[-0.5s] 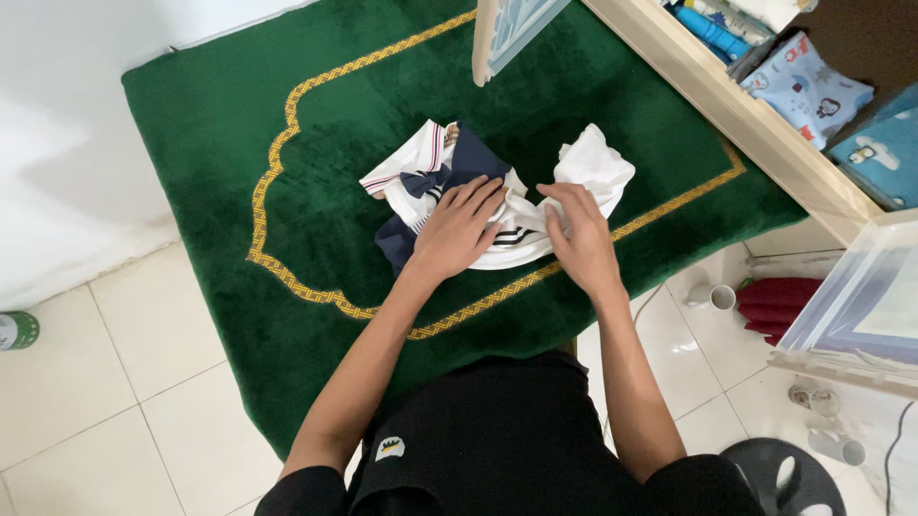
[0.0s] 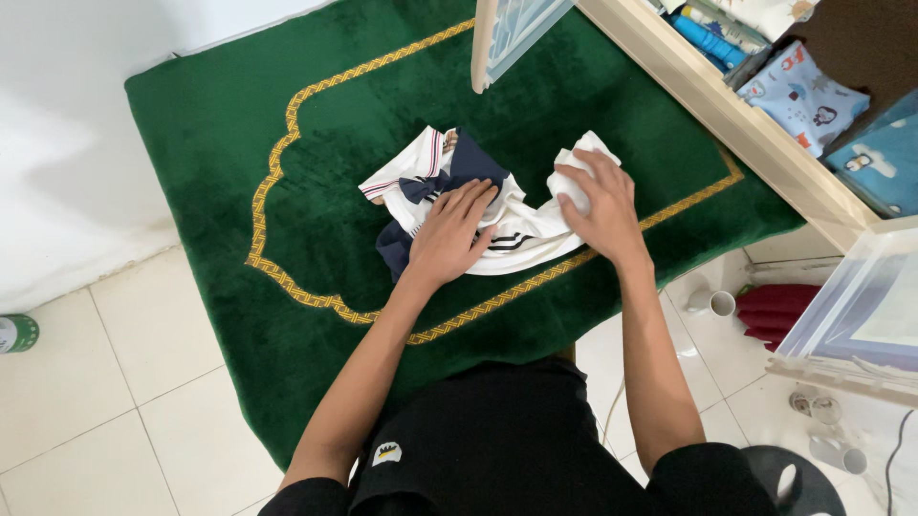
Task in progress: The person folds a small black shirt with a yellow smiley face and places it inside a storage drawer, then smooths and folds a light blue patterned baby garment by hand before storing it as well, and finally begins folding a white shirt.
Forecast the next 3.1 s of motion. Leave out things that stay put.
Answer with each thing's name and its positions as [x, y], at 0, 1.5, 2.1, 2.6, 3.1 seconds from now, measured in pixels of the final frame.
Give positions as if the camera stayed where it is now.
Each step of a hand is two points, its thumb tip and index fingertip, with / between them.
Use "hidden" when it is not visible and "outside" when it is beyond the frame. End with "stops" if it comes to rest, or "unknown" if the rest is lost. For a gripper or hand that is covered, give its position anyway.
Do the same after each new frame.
left hand: [494, 227]/[492, 190] [475, 214]/[475, 206] stops
right hand: [565, 196]/[560, 168] [566, 206]/[578, 178] [613, 190]/[626, 190] [613, 191]/[635, 201] [531, 209]/[544, 187]

